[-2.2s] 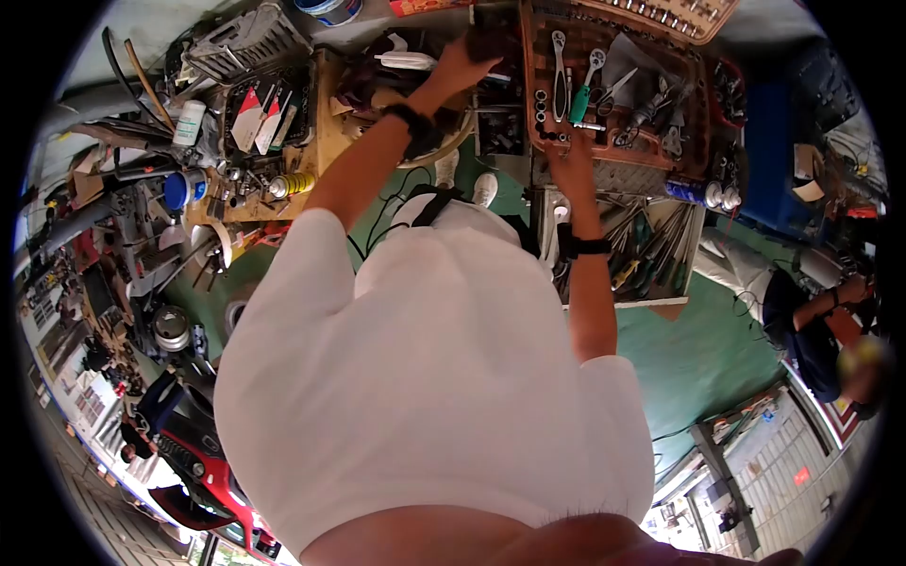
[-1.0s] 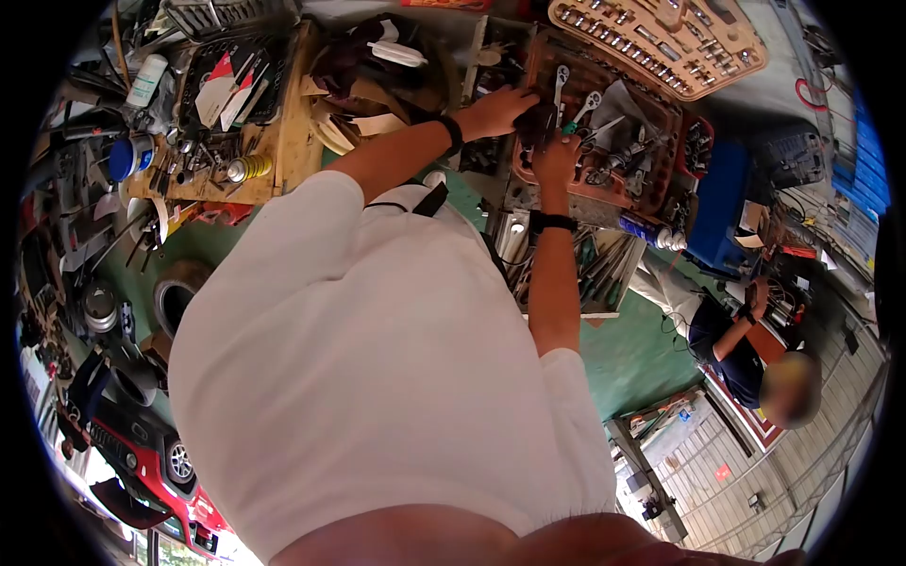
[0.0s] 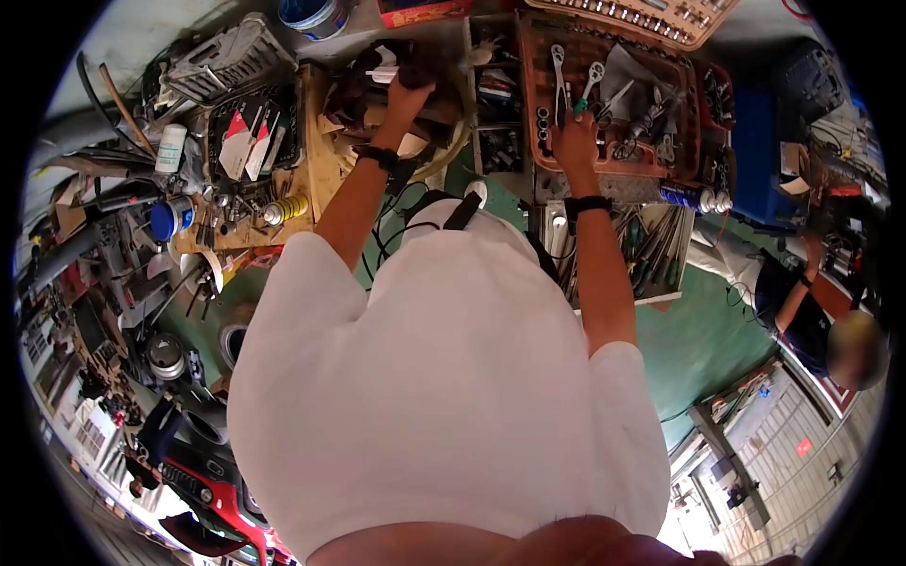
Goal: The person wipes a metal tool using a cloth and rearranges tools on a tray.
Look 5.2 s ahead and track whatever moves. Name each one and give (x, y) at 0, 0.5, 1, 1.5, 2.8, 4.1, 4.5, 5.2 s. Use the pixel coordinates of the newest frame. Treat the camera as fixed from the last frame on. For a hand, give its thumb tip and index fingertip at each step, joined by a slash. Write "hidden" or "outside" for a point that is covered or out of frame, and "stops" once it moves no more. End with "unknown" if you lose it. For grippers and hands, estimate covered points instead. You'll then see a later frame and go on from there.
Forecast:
dark maroon cloth: (416, 71) (433, 78) (459, 158) (450, 137) (472, 205) (541, 318) (582, 319) (581, 321)
left hand: (435, 87)/(425, 70) (443, 100)/(427, 87) (467, 157)/(461, 156) (465, 140)/(458, 143) (467, 226)/(463, 214) (529, 253)/(549, 237) stops
right hand: (555, 127)/(569, 112) (555, 126)/(575, 107) (548, 212)/(570, 191) (531, 220)/(558, 192) (498, 227)/(535, 208) (541, 321)/(549, 309) (586, 320)/(599, 316) (585, 321)/(596, 314)

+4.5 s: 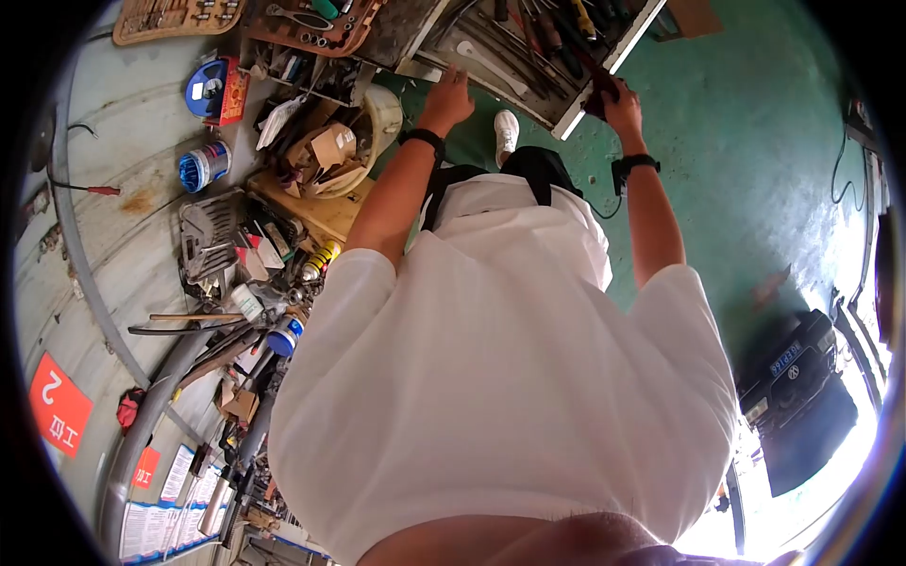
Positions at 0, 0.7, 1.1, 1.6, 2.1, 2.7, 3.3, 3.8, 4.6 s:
dark maroon cloth: (600, 93) (604, 97) (582, 122) (585, 119) (592, 104) (601, 93) (610, 103) (591, 119) (586, 142)
right hand: (605, 90)/(612, 73) (607, 92)/(610, 76) (585, 116)/(582, 98) (588, 112)/(582, 97) (594, 100)/(593, 85) (603, 80)/(610, 73) (612, 99)/(615, 88) (593, 120)/(591, 106) (587, 141)/(578, 127)

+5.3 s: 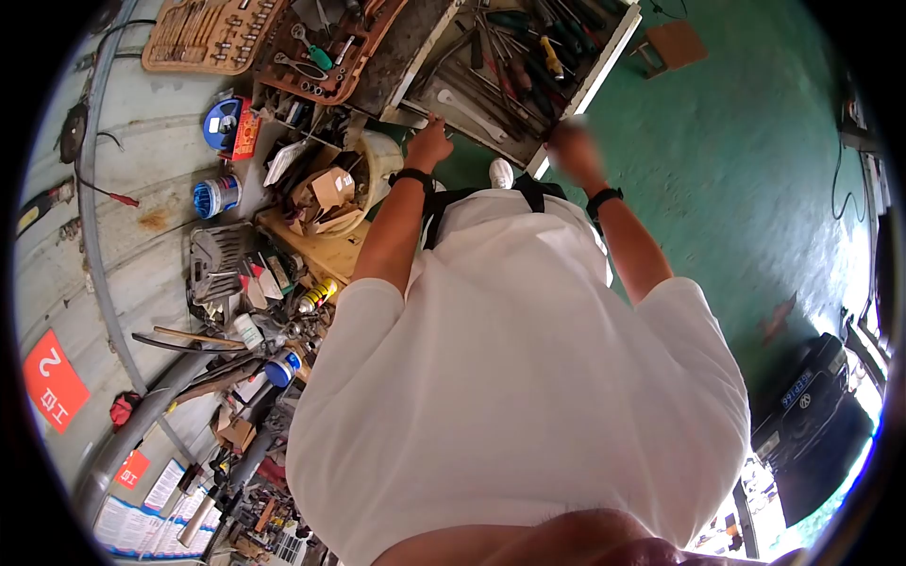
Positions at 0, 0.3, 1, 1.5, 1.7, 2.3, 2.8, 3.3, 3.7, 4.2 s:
dark maroon cloth: (562, 139) (585, 119) (586, 117) (572, 141) (593, 102) (580, 124) (557, 158) (537, 189) (549, 184) (565, 148)
left hand: (443, 142)/(441, 117) (441, 142)/(441, 115) (448, 141)/(441, 119) (446, 140)/(439, 120) (448, 139)/(440, 117) (445, 143)/(438, 121) (459, 129)/(447, 130) (540, 172)/(546, 164) (534, 204)/(561, 176) (554, 158)/(578, 139)
right hand: (549, 148)/(555, 140) (574, 116)/(581, 112) (583, 109)/(588, 103) (568, 138)/(571, 131) (585, 106)/(591, 98) (578, 109)/(584, 115) (556, 143)/(561, 150) (534, 187)/(535, 192) (551, 185)/(557, 178) (554, 160)/(570, 152)

